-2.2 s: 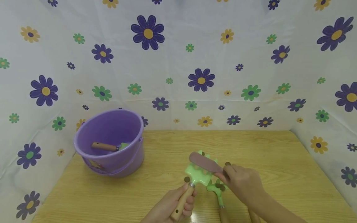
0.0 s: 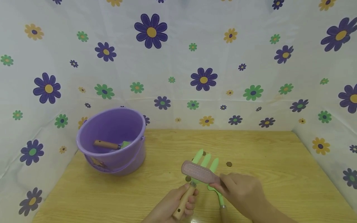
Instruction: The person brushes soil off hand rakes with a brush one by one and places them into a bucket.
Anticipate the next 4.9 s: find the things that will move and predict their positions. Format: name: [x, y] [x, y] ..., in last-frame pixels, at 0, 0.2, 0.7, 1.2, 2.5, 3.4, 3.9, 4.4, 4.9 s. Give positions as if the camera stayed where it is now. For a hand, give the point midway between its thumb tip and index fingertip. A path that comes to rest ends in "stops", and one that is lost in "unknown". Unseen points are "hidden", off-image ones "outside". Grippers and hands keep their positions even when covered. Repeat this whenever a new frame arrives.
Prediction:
pink scrubbing brush: [208, 176] [206, 178] [211, 173] [215, 168] [228, 156] [240, 160] stops
green three-pronged hand fork with wooden handle: [194, 183] [194, 184] [195, 186] [195, 187] [178, 181] [144, 163] [113, 138] [104, 136] [111, 147]
left hand: [187, 183] [189, 184] [190, 186] [189, 186] [175, 183] [141, 165] [112, 142] [103, 140] [116, 144]
right hand: [210, 179] [210, 181] [213, 177] [216, 172] [227, 161] [238, 166] stops

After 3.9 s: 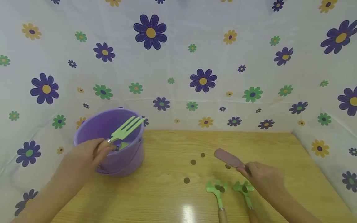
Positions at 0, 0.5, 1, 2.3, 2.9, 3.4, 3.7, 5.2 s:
pink scrubbing brush: [237, 163] [235, 161] [236, 163] [248, 160] [250, 163] [249, 164] [249, 164] [248, 168]
green three-pronged hand fork with wooden handle: [110, 140] [102, 138] [109, 148] [104, 152] stops
left hand: [109, 144] [101, 141] [114, 146] [153, 160] [182, 177] [202, 195] [210, 207] unknown
right hand: [235, 168] [234, 164] [236, 167] [246, 165] [249, 167] [248, 169] [248, 169] [246, 172]

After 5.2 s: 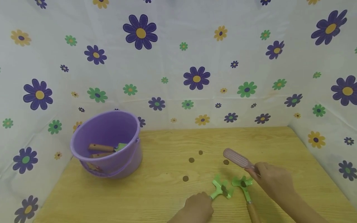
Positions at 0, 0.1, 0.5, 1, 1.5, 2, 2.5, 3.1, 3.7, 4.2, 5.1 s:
pink scrubbing brush: [245, 163] [244, 162] [235, 160] [218, 164] [205, 170] [206, 166] [207, 165] [210, 167] [217, 157] [206, 163] [207, 166]
green hand rake with wooden handle: hidden [212, 194] [209, 189] [197, 178] [189, 172] [190, 170] [186, 168] [179, 167] [178, 170] [186, 170] [190, 172]
right hand: [243, 167] [242, 166] [234, 164] [218, 167] [204, 173] [207, 170] [206, 165] [210, 164] [216, 159] [205, 166] [208, 170]

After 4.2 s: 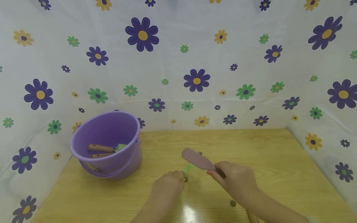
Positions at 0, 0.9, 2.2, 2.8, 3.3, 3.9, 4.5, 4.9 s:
pink scrubbing brush: [205, 164] [207, 167] [207, 164] [212, 157] [206, 171] [206, 173] [211, 169] [210, 169]
green hand rake with wooden handle: [186, 170] [190, 172] [191, 184] [191, 180] [190, 176] stops
left hand: [177, 175] [179, 176] [176, 189] [180, 180] [181, 179] [180, 178] [180, 180] [180, 181]
right hand: [204, 167] [208, 171] [207, 160] [210, 161] [205, 174] [204, 174] [210, 171] [210, 167]

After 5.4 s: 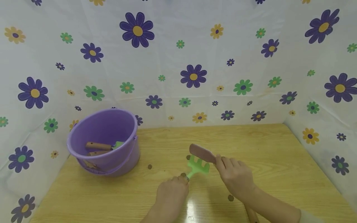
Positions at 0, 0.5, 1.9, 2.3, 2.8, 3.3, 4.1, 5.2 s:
pink scrubbing brush: [209, 157] [208, 160] [208, 164] [208, 163] [207, 161] [209, 153] [207, 166] [206, 168]
green hand rake with wooden handle: [189, 176] [189, 170] [190, 170] [190, 170] [189, 173] [197, 181] [192, 174] [191, 175]
left hand: [178, 179] [177, 175] [180, 175] [179, 175] [177, 176] [189, 189] [185, 175] [184, 176]
right hand: [209, 156] [205, 163] [207, 166] [208, 162] [207, 159] [208, 154] [206, 168] [206, 171]

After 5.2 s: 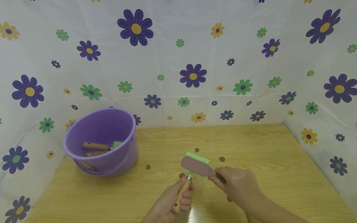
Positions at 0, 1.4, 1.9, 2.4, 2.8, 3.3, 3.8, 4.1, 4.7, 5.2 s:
pink scrubbing brush: [206, 170] [213, 159] [213, 160] [216, 155] [213, 157] [205, 170] [207, 168] [209, 166] [213, 160] [212, 160]
right hand: [206, 173] [213, 164] [213, 165] [213, 159] [212, 160] [207, 171] [208, 169] [210, 167] [211, 164] [212, 165]

